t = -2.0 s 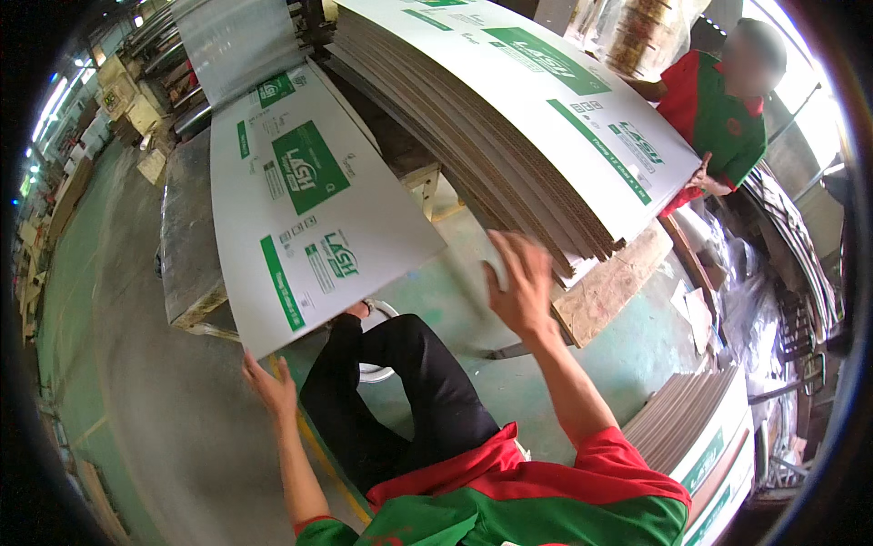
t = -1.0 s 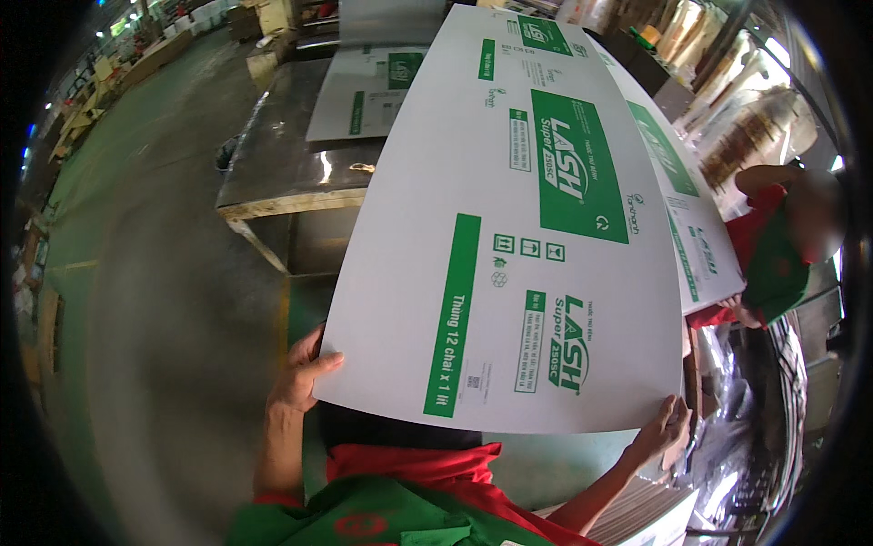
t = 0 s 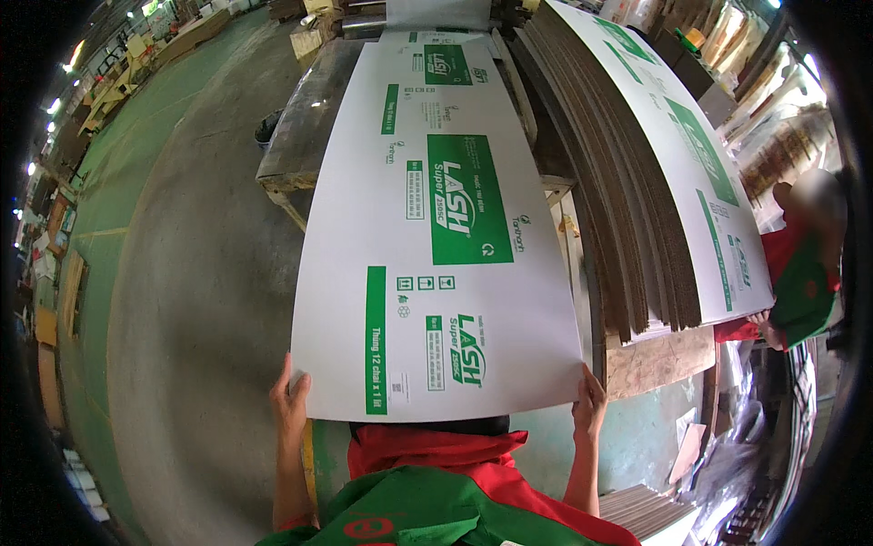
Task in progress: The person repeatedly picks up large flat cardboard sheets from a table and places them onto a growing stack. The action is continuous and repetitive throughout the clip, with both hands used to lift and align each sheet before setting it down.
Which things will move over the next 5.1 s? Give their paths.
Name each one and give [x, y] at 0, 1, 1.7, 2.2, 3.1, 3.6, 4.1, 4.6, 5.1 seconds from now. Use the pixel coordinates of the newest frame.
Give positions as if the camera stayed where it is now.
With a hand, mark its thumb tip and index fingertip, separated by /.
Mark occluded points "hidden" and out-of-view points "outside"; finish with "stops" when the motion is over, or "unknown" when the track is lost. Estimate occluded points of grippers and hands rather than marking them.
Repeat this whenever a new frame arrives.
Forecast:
white and green cardboard sheet: [439, 184] [471, 108] [542, 112] [542, 112] [542, 112] hidden hidden hidden hidden
white and green cardboard sheet: [682, 150] [682, 150] [707, 176] [705, 197] [441, 215] [446, 175] [462, 118] [464, 87] [464, 87]
white and green cardboard sheet: hidden hidden hidden hidden [678, 163] [678, 163] [678, 163] [671, 159] [610, 161]
left hand: [307, 378]/[290, 354] [319, 226]/[307, 215] [451, 307]/[451, 298] [561, 273]/[568, 265] [316, 406]/[300, 379] [315, 347]/[302, 331] [343, 229]/[327, 216] [432, 288]/[425, 274] [423, 276]/[424, 267]
right hand: [581, 380]/[581, 366] [536, 249]/[554, 238] [664, 323]/[682, 310] [597, 379]/[624, 337] [570, 392]/[575, 376] [572, 358]/[575, 348] [542, 243]/[560, 230] [687, 291]/[694, 279] [701, 378]/[715, 379]

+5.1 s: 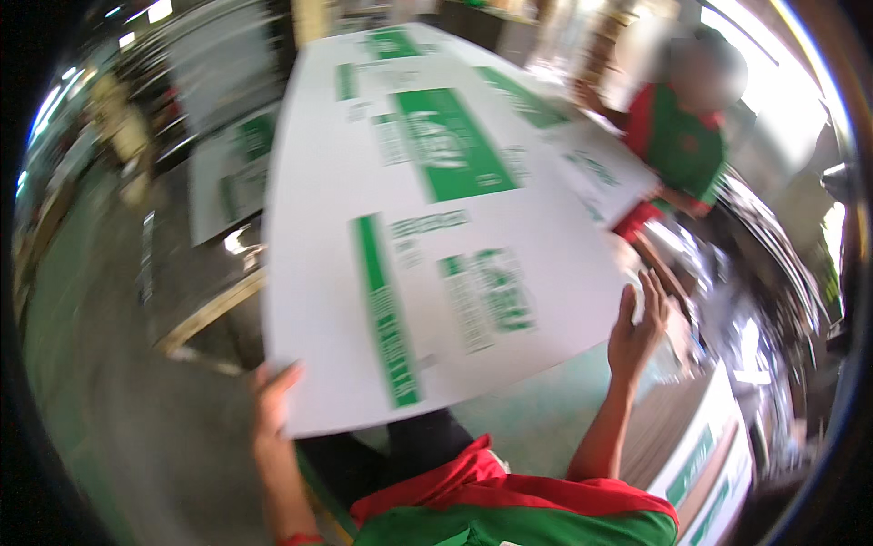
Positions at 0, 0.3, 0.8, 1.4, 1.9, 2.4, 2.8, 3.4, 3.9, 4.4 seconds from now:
white and green cardboard sheet: [416, 150] [344, 189] [235, 274] [230, 260] [234, 188] [242, 223] stops
white and green cardboard sheet: [539, 102] [539, 102] [539, 102] [539, 102] [539, 102] [539, 102] [552, 196] [393, 263] [332, 304] [345, 297]
left hand: [299, 367]/[300, 354] [267, 445]/[259, 425] [248, 492]/[230, 478] [247, 489]/[233, 476] [200, 362]/[193, 360] [282, 415]/[272, 403] [278, 427]/[315, 390] [322, 525]/[293, 488] [339, 521]/[319, 509] [352, 540]/[331, 530]
right hand: [624, 291]/[641, 280] [567, 333]/[566, 322] [460, 350]/[456, 335] [488, 367]/[485, 350] [403, 249]/[402, 245] [541, 291]/[560, 260] [445, 407]/[428, 384] [645, 359]/[638, 340] [548, 361]/[544, 350] [573, 384]/[568, 376]

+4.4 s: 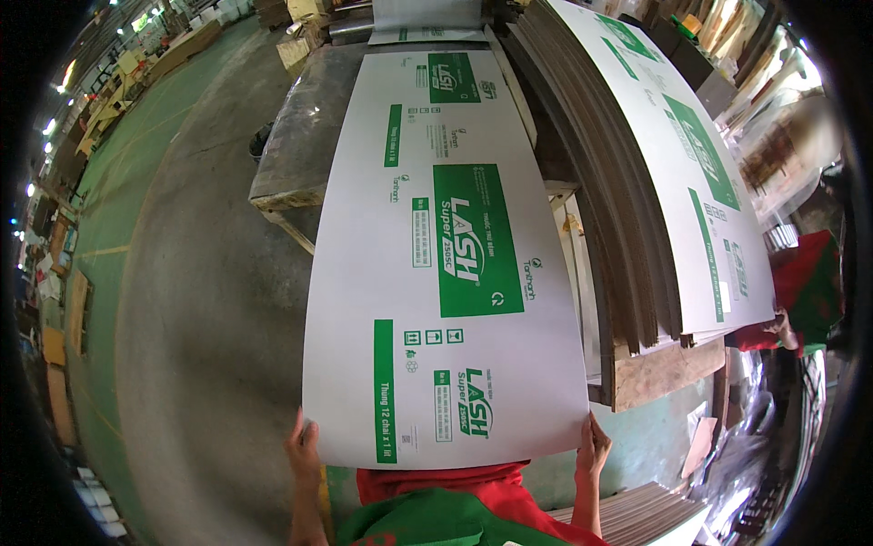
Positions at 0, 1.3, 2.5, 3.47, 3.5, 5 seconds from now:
white and green cardboard sheet: [447, 221] [511, 175] hidden hidden hidden hidden
white and green cardboard sheet: [682, 150] [670, 172] [436, 216] [434, 151] [434, 148] hidden
white and green cardboard sheet: hidden hidden [672, 156] [672, 156] [672, 156] [477, 179]
left hand: [313, 427]/[303, 408] [454, 318]/[499, 309] [325, 416]/[305, 388] [326, 279]/[315, 269] [327, 271]/[317, 261] [317, 381]/[318, 367]
right hand: [585, 421]/[587, 412] [555, 399]/[560, 370] [574, 391]/[581, 372] [559, 267]/[561, 259] [557, 259]/[558, 253] [646, 378]/[653, 358]

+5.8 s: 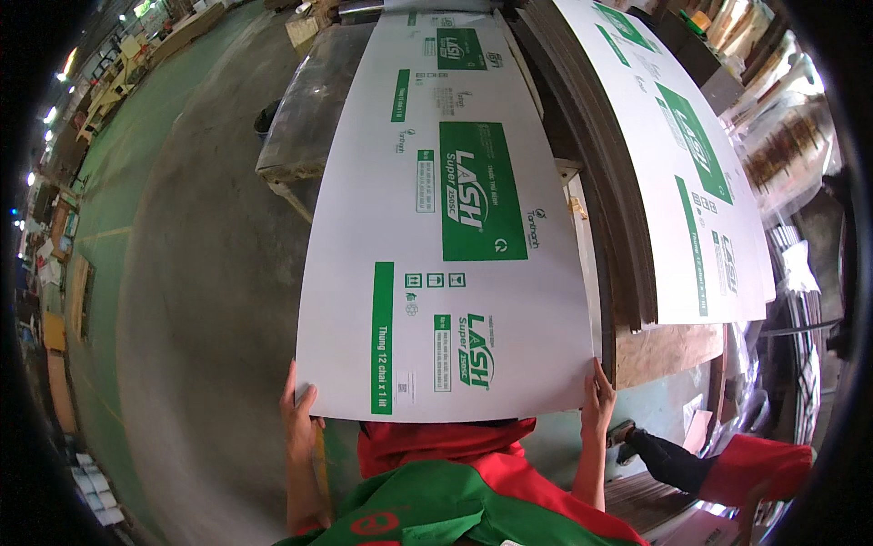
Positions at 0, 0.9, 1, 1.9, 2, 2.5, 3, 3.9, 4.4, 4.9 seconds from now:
white and green cardboard sheet: [450, 180] [457, 95] [459, 90] [458, 75] [458, 75] hidden hidden hidden hidden hidden
white and green cardboard sheet: [675, 139] [675, 139] [675, 139] [622, 154] [593, 168] [449, 172] [451, 169] [462, 87] [471, 67] [471, 67]
white and green cardboard sheet: hidden hidden hidden [698, 151] [698, 151] [698, 151] [698, 151] [698, 151] [702, 159] [623, 154]
left hand: [312, 385]/[295, 362] [333, 205]/[317, 201] [353, 193]/[332, 179] [433, 289]/[438, 281] [361, 326]/[364, 320] [305, 367]/[294, 346] [294, 372]/[287, 345] [329, 213]/[321, 208] [398, 280]/[383, 265] [407, 277]/[422, 232]
right hand: [589, 377]/[596, 360] [566, 204]/[569, 205] [554, 206]/[567, 210] [652, 404]/[678, 380] [710, 419]/[730, 412] [580, 338]/[586, 323] [583, 365]/[590, 347] [567, 211]/[569, 208] [683, 299]/[698, 279] [720, 376]/[739, 365]

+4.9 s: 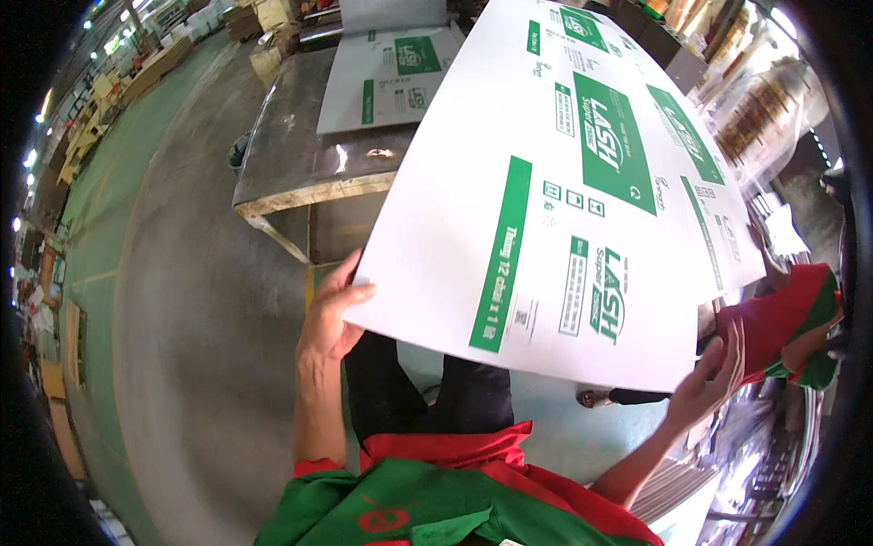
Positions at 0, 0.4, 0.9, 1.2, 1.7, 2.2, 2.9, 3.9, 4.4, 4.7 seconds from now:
white and green cardboard sheet: [580, 143] [498, 148] [398, 195] [409, 191] [411, 142] [412, 108] [388, 59] [388, 59] [388, 59] hidden
white and green cardboard sheet: [685, 139] [685, 139] [685, 139] [685, 139] [685, 139] [685, 139] [734, 196] [376, 206] [376, 199] [388, 165]
left hand: [372, 289]/[385, 245] [315, 369]/[302, 325] [297, 400]/[285, 383] [294, 399]/[283, 382] [287, 318]/[278, 310] [314, 234]/[302, 227] [421, 225]/[448, 220] [293, 376]/[284, 363] [287, 398]/[278, 384] [294, 335]/[285, 327]
right hand: [710, 346]/[729, 333] [654, 362]/[656, 348] [557, 356]/[560, 343] [569, 369]/[572, 356] [565, 287]/[567, 279] [508, 216]/[513, 214] [594, 195]/[598, 202] [538, 346]/[545, 325] [538, 380]/[544, 368] [538, 314]/[543, 302]

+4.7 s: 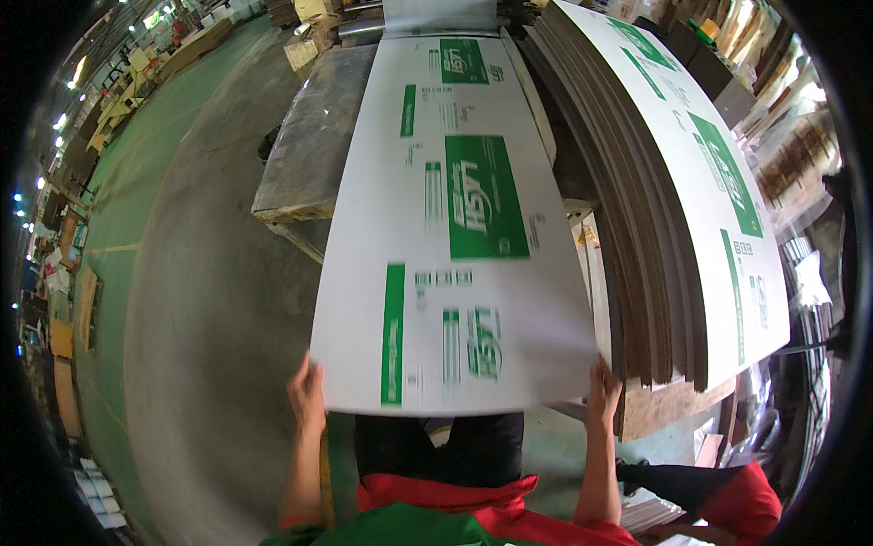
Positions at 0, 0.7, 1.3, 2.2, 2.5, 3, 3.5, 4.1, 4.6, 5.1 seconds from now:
white and green cardboard sheet: [457, 188] [494, 124] [494, 124] [494, 124] [494, 124] hidden hidden hidden hidden hidden
white and green cardboard sheet: [704, 171] [704, 171] [710, 195] [515, 239] [438, 286] [458, 222] [485, 164] [539, 258] stops
white and green cardboard sheet: hidden hidden hidden [704, 202] [704, 202] [704, 202] [704, 202] [720, 228] [724, 245] [648, 282]
left hand: [317, 367]/[307, 354] [367, 265]/[337, 237] [453, 381]/[444, 354] [331, 429]/[328, 407] [318, 456]/[303, 432] [332, 383]/[319, 367] [352, 292]/[332, 273] [492, 410]/[487, 381] [663, 395]/[649, 398] [469, 499]/[476, 477]
right hand: [593, 369]/[599, 355] [598, 321]/[629, 296] [682, 377]/[709, 362] [650, 456]/[653, 436] [585, 445]/[587, 428] [591, 379]/[591, 369] [563, 309]/[583, 293] [660, 404]/[677, 396] [660, 424]/[663, 414] [716, 466]/[713, 453]

